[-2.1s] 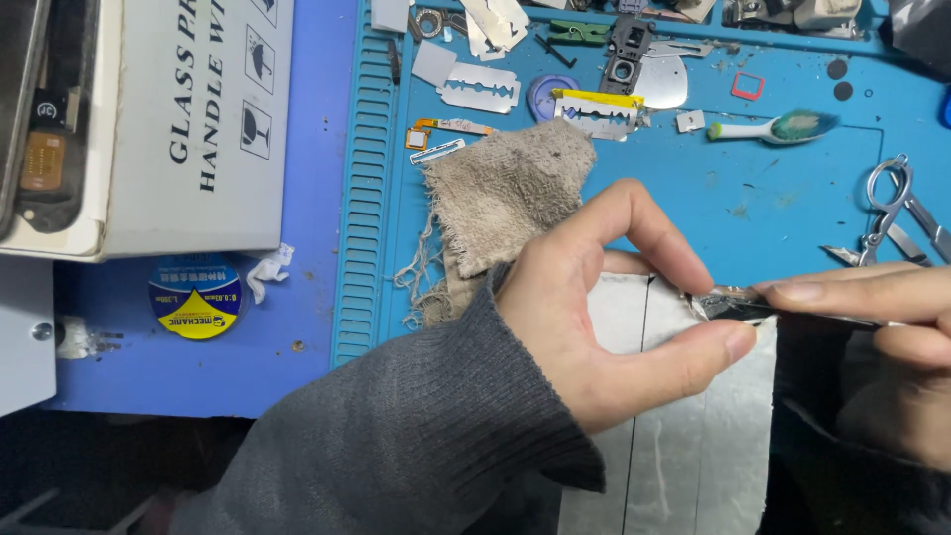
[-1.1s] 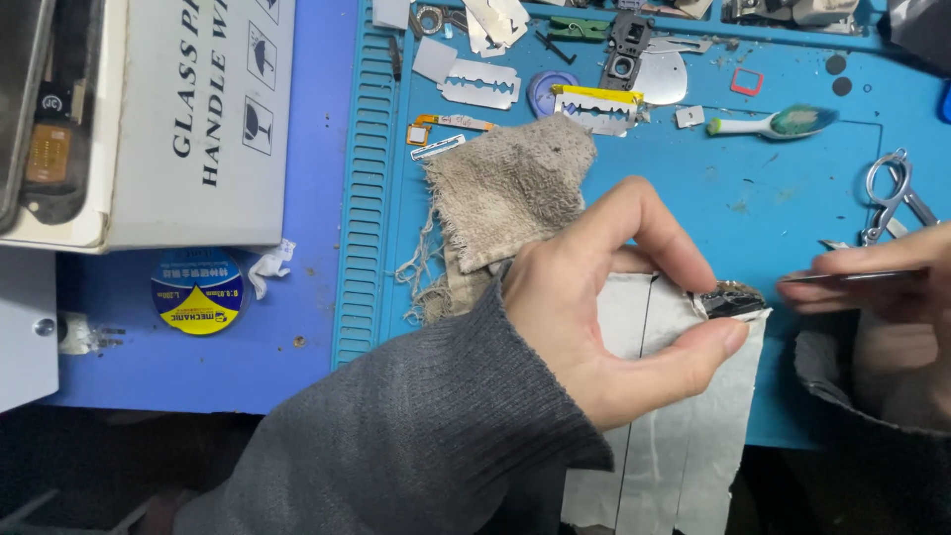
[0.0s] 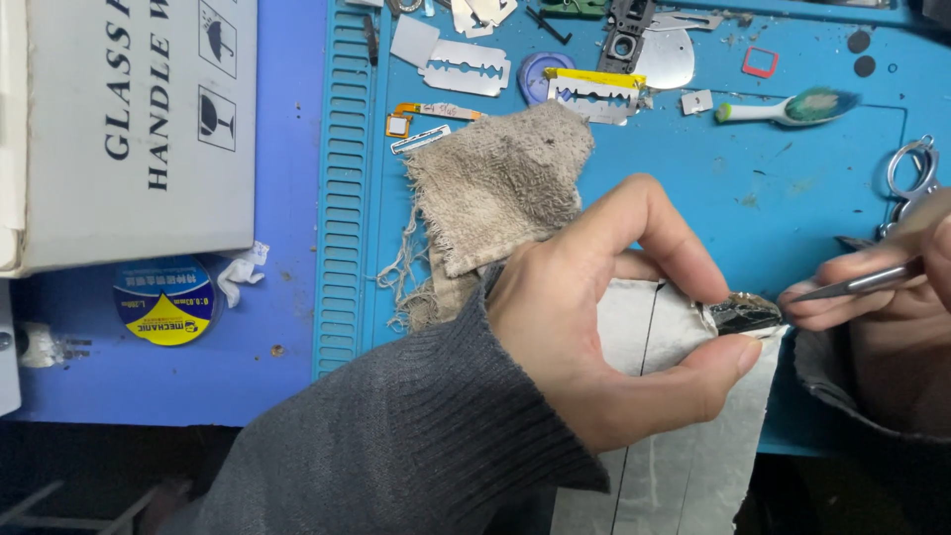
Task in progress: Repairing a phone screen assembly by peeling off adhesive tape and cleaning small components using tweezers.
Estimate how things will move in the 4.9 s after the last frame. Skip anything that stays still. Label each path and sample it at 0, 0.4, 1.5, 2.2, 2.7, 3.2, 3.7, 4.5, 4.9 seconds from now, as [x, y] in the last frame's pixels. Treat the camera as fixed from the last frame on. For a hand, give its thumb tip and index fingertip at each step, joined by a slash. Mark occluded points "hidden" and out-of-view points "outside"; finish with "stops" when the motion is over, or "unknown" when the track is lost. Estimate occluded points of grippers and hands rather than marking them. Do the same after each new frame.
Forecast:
flat steel scalpel tool: [906, 270] [899, 275] [915, 312] [892, 388] [890, 390] [888, 392] [885, 394] [912, 299] [904, 312]
right hand: [933, 225]/[821, 263] [932, 238]/[805, 272] [893, 316]/[828, 288] [920, 427]/[835, 325] unknown

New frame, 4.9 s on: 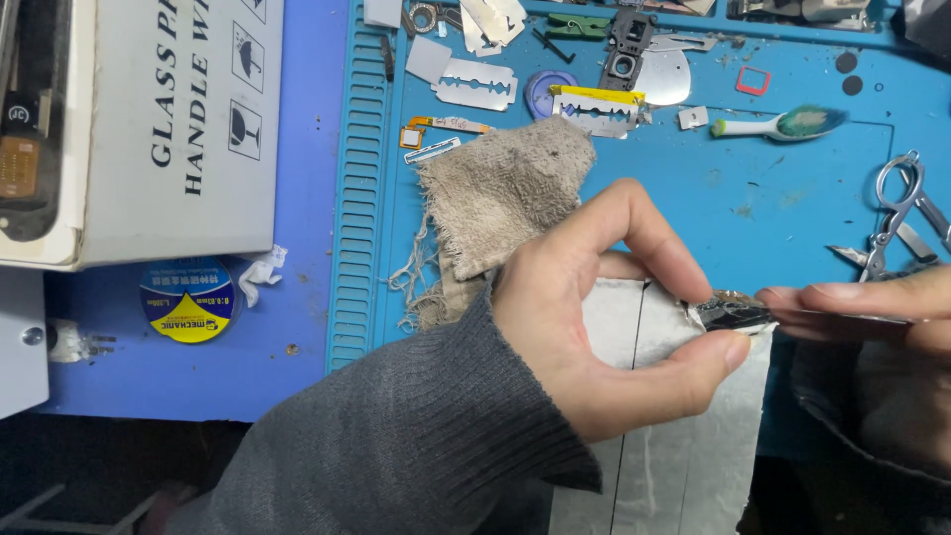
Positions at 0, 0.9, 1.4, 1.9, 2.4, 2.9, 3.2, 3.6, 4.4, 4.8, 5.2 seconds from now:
flat steel scalpel tool: [899, 320] [905, 340] [919, 356] [910, 286] [897, 285] [886, 288] [903, 284] [896, 288] stops
right hand: [926, 319]/[816, 291] [950, 344]/[824, 307] [932, 387]/[865, 300] [944, 267]/[825, 276] [914, 246]/[807, 279] [910, 250]/[808, 287] [948, 262]/[834, 277] [926, 251]/[809, 281] [921, 238]/[823, 268] [925, 238]/[822, 271] [932, 229]/[831, 273]

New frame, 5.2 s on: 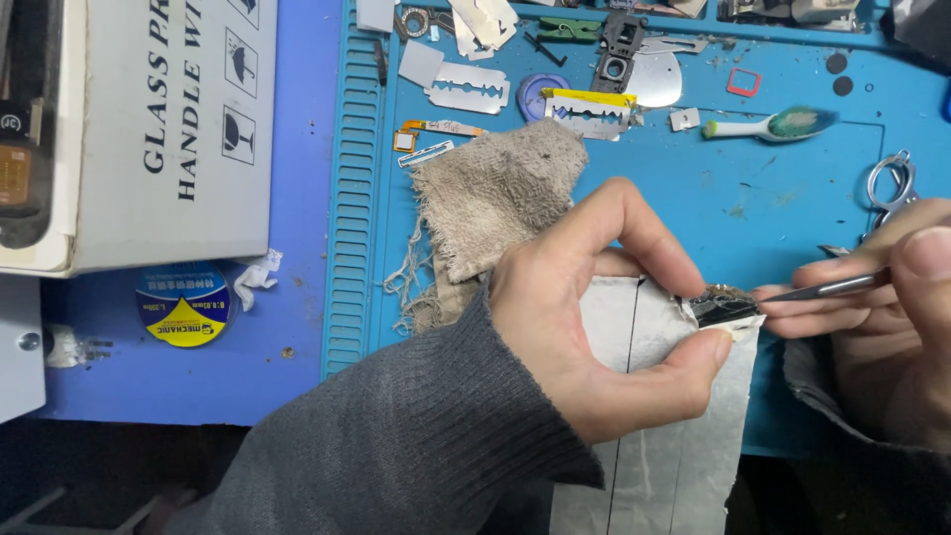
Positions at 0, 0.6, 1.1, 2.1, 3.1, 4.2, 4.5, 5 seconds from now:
phone glass panel covered in white tape: [654, 440] [656, 444] [651, 475] [648, 434] [649, 451] [658, 454] stops
flat steel scalpel tool: [884, 278] [925, 262] outside [911, 262] [912, 264] outside [941, 268] [949, 329]
left hand: [713, 344]/[669, 296] [747, 360]/[678, 246] [761, 405]/[726, 264] [697, 331]/[703, 284] [705, 333]/[710, 292] [703, 326]/[718, 283] [700, 328]/[714, 284] [694, 328]/[710, 282]
right hand: [923, 225]/[824, 269] outside outside [876, 244]/[911, 232] [873, 259]/[885, 238] [948, 253]/outside [898, 263]/[919, 248] [898, 282]/[859, 261]

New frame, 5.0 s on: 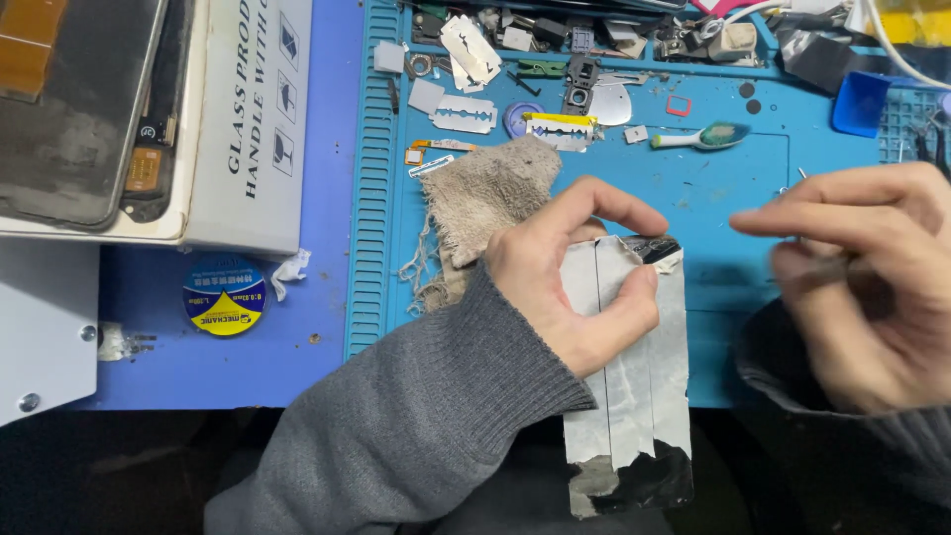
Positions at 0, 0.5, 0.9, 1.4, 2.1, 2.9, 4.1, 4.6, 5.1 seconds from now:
phone glass panel covered in white tape: [626, 374] [619, 389] [620, 387] [617, 387] [691, 346] [711, 391] [686, 368] [652, 401] [651, 374]
flat steel scalpel tool: [832, 272] [792, 347] [769, 333] [823, 308] [868, 314] [884, 384] [895, 299] [791, 324] [773, 260]
left hand: [645, 277]/[652, 241] [644, 292]/[653, 253] [649, 293]/[658, 250] [643, 289]/[639, 223] [654, 253]/[624, 183] [607, 241]/[633, 266] [667, 264]/[650, 148] [687, 263]/[632, 292] [668, 263]/[654, 274]
right hand: [794, 241]/[767, 229] [718, 331]/[683, 274] [696, 303]/[701, 278] [776, 271]/[763, 243] [745, 285]/[754, 278] [760, 340]/[766, 327] [751, 298]/[761, 292] [692, 326]/[704, 323] [712, 301]/[715, 279]

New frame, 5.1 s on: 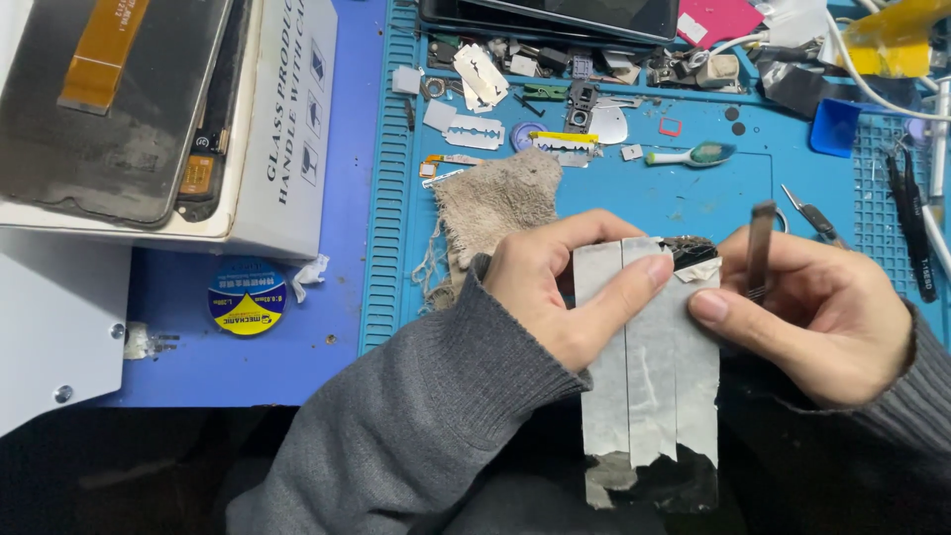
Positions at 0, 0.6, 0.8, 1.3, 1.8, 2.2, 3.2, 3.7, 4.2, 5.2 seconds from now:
phone glass panel covered in white tape: [649, 372] [637, 388] [634, 387] [635, 387] [629, 379] [631, 377] [635, 370] [636, 375] [629, 387] [638, 392]
flat steel scalpel tool: [758, 267] [750, 256] [754, 258] [755, 252] [898, 327] [783, 223] [779, 218] [781, 223] [783, 228] [865, 215]
left hand: [663, 265]/[650, 277] [649, 266]/[657, 271] [651, 266]/[659, 276] [647, 265]/[658, 272] [652, 267]/[657, 280] [658, 267]/[660, 283] [661, 268]/[669, 278] [675, 274]/[682, 265] [680, 294]/[677, 280] [684, 308]/[672, 290]
right hand: [704, 306]/[706, 286] [694, 294]/[695, 279] [694, 299]/[699, 275] [692, 307]/[700, 259] [876, 198]/[845, 211] [784, 218]/[788, 160] [773, 220]/[790, 176] unknown

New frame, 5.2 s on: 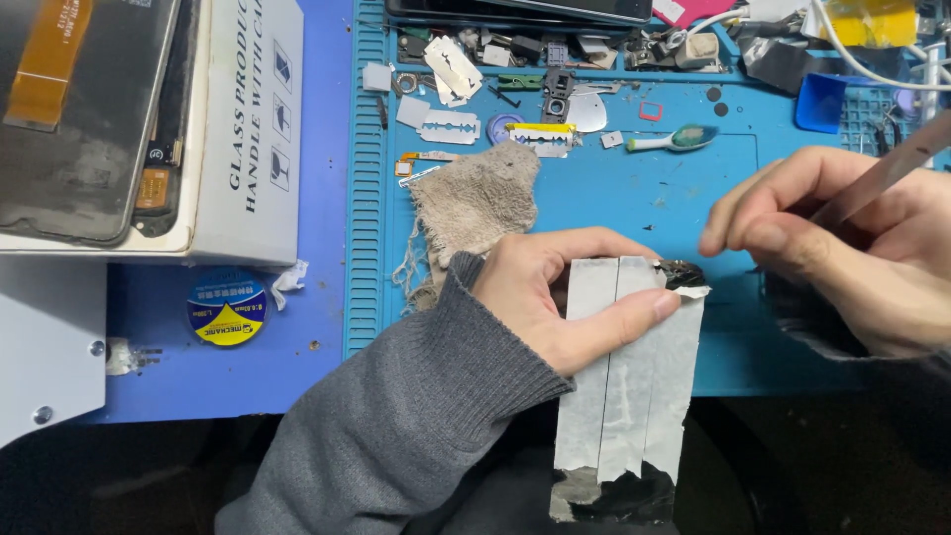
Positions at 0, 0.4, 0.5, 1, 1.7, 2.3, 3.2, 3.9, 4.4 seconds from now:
phone glass panel covered in white tape: [624, 391] [620, 388] [618, 383] [624, 377] [630, 390] [634, 383] [631, 370] [621, 372] [616, 373]
flat steel scalpel tool: [854, 196] [801, 205] [805, 213] [871, 277] [766, 247] [839, 202] [787, 326] [777, 260] [774, 258]
left hand: [668, 303]/[656, 284] [676, 317]/[672, 276] [673, 308]/[669, 271] [667, 292]/[658, 262] [656, 272]/[657, 260] [656, 262]/[661, 250] [653, 258]/[661, 244] [656, 258]/[658, 247] [616, 224]/[598, 186]
right hand: [748, 215]/[739, 239] [717, 249]/[707, 272] [724, 253]/[716, 278] [850, 197]/[828, 174] [673, 305]/[689, 232] [743, 211]/[731, 219] [720, 315]/[711, 270] [781, 297]/[770, 248] [646, 365]/[637, 325]

